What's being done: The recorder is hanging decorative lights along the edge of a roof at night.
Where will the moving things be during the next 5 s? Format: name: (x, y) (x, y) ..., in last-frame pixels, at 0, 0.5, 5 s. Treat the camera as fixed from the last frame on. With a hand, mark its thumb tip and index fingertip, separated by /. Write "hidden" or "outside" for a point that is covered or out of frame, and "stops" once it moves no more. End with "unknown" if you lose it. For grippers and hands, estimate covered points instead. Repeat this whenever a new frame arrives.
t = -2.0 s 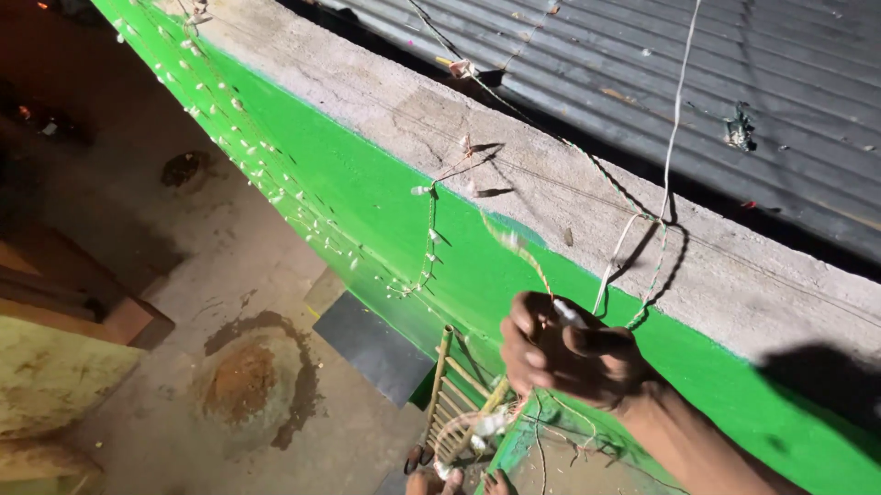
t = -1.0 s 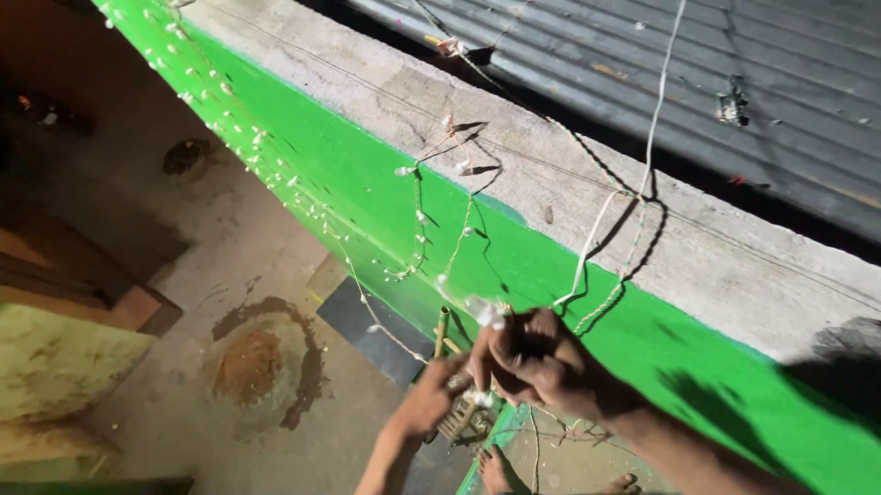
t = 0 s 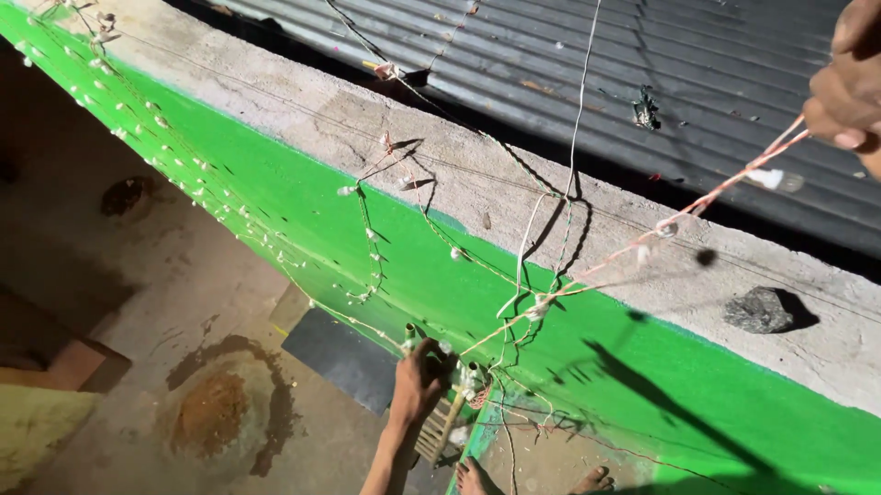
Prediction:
string of decorative lights with white bulbs: (606, 264) (545, 286) hidden
left hand: (450, 354)/(440, 348) (378, 359)/(381, 374) unknown

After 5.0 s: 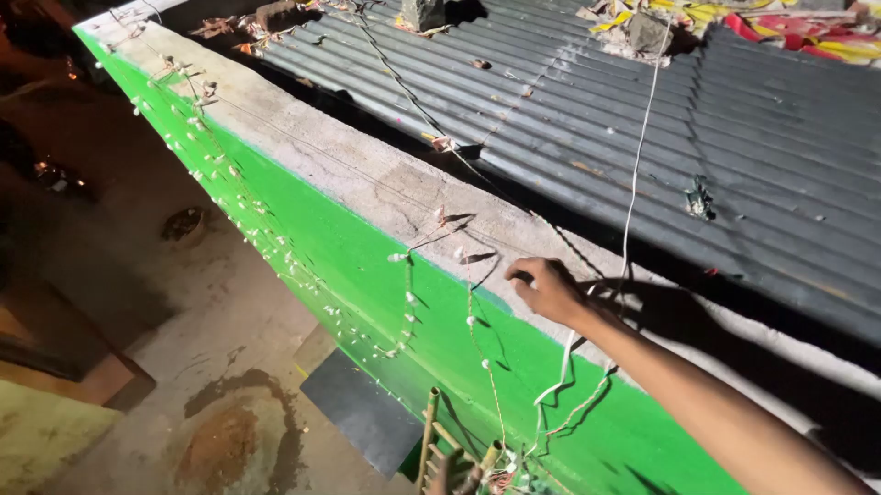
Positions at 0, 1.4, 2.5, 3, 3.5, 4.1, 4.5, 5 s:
right hand: (511, 285)/(506, 278) (439, 194)/(436, 188) (439, 178)/(439, 178) (439, 181)/(435, 174) (442, 190)/(439, 182) (444, 182)/(437, 175) (452, 181)/(447, 175) (459, 187)/(446, 181)

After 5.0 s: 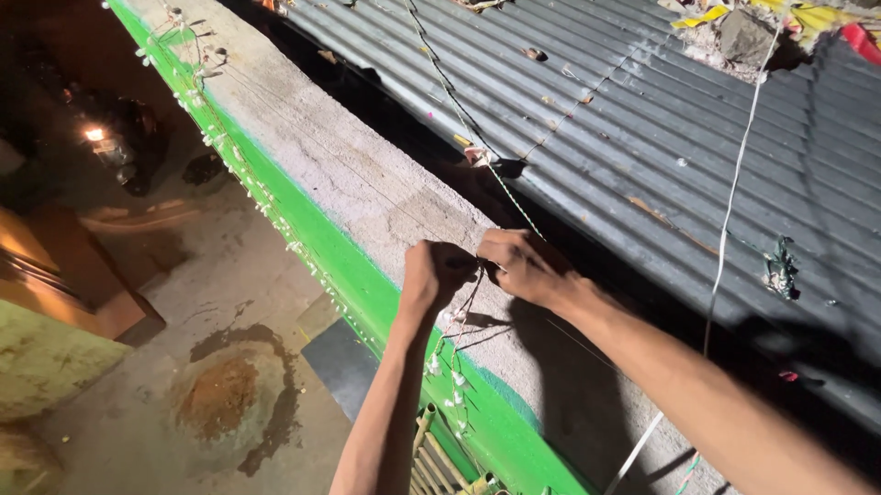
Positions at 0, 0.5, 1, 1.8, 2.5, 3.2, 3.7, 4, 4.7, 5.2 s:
string of decorative lights with white bulbs: (472, 286) (475, 289) (470, 287) (465, 280) (465, 280) (474, 275) (475, 265) (471, 270) (478, 273) (483, 275)
left hand: (471, 266)/(469, 261) (460, 272)/(447, 247) (465, 264)/(463, 251) (468, 255)/(467, 257) (471, 261)/(462, 252) (473, 253)/(471, 244) (468, 244)/(466, 249) (463, 248)/(465, 254) (471, 251)/(468, 255) (479, 272)/(479, 263)
right hand: (499, 261)/(483, 255) (489, 270)/(491, 262) (491, 261)/(487, 263) (489, 272)/(483, 255) (500, 259)/(494, 254) (500, 255)/(505, 262) (498, 270)/(491, 256) (488, 267)/(484, 254) (491, 273)/(497, 267) (498, 273)/(501, 267)

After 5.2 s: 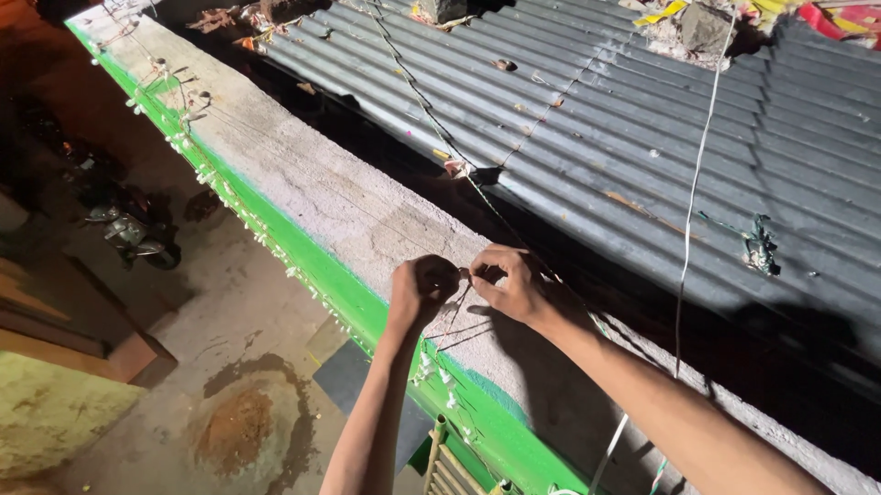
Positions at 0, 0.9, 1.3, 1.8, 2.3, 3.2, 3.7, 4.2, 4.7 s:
string of decorative lights with white bulbs: (460, 286) (464, 296) (457, 293) (479, 293) (465, 311) (319, 415) outside outside outside
left hand: (455, 283)/(455, 274) (454, 284)/(453, 284) (453, 279)/(447, 280) (460, 294)/(456, 304) (448, 348)/(444, 356) (211, 386)/(206, 372) outside outside outside
right hand: (474, 282)/(476, 276) (487, 297)/(486, 291) (482, 286)/(475, 275) (493, 255)/(493, 259) (483, 266)/(485, 257) outside outside outside outside

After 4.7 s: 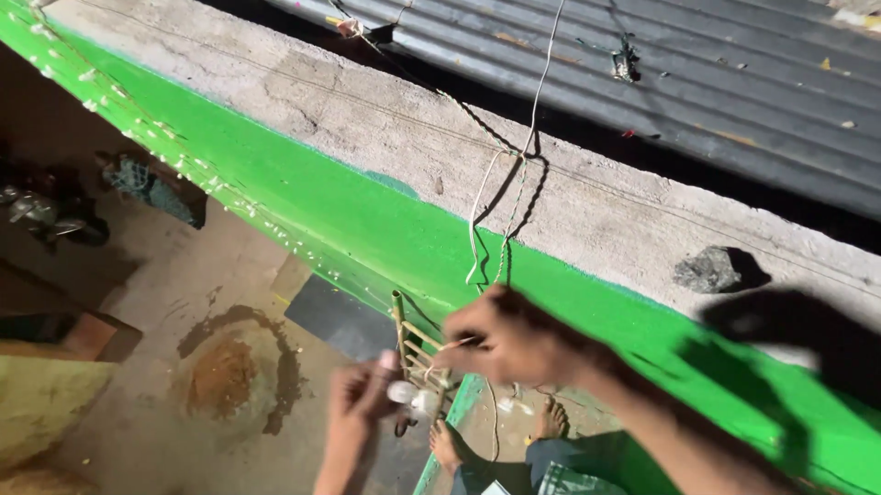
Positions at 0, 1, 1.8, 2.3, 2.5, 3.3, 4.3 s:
string of decorative lights with white bulbs: (416, 391) (363, 415) (385, 388) (402, 356) (382, 344) (438, 329) (476, 306)
left hand: (393, 366)/(404, 396) (338, 388)/(358, 381) (273, 357)/(278, 344) (295, 345)/(303, 378) (241, 330)/(260, 357) (360, 309)/(365, 308) (423, 329)/(440, 353)
right hand: (442, 373)/(459, 369) (343, 437)/(394, 430) (419, 426)/(450, 423) (492, 386)/(511, 379) (518, 379)/(523, 377) (530, 364)/(529, 348) (518, 309)/(510, 308)

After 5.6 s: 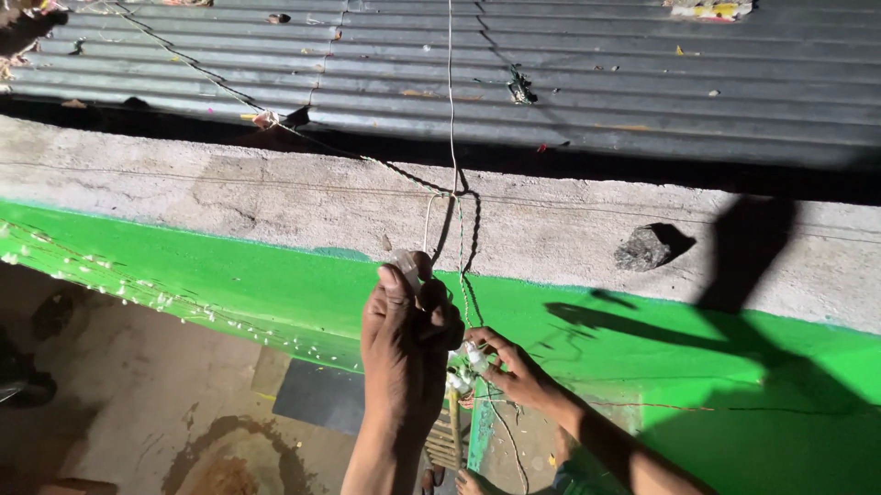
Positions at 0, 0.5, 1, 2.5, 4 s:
string of decorative lights with white bulbs: (461, 355) (474, 331) (461, 326) (446, 341) (502, 300)
left hand: (382, 270)/(430, 272) (373, 239)/(408, 244) (324, 237)/(365, 221) (368, 259)/(392, 254) (470, 207)/(492, 202)
right hand: (481, 370)/(470, 335) (465, 406)/(468, 371) (456, 387)/(464, 356) (485, 357)/(482, 341) (469, 374)/(484, 353)

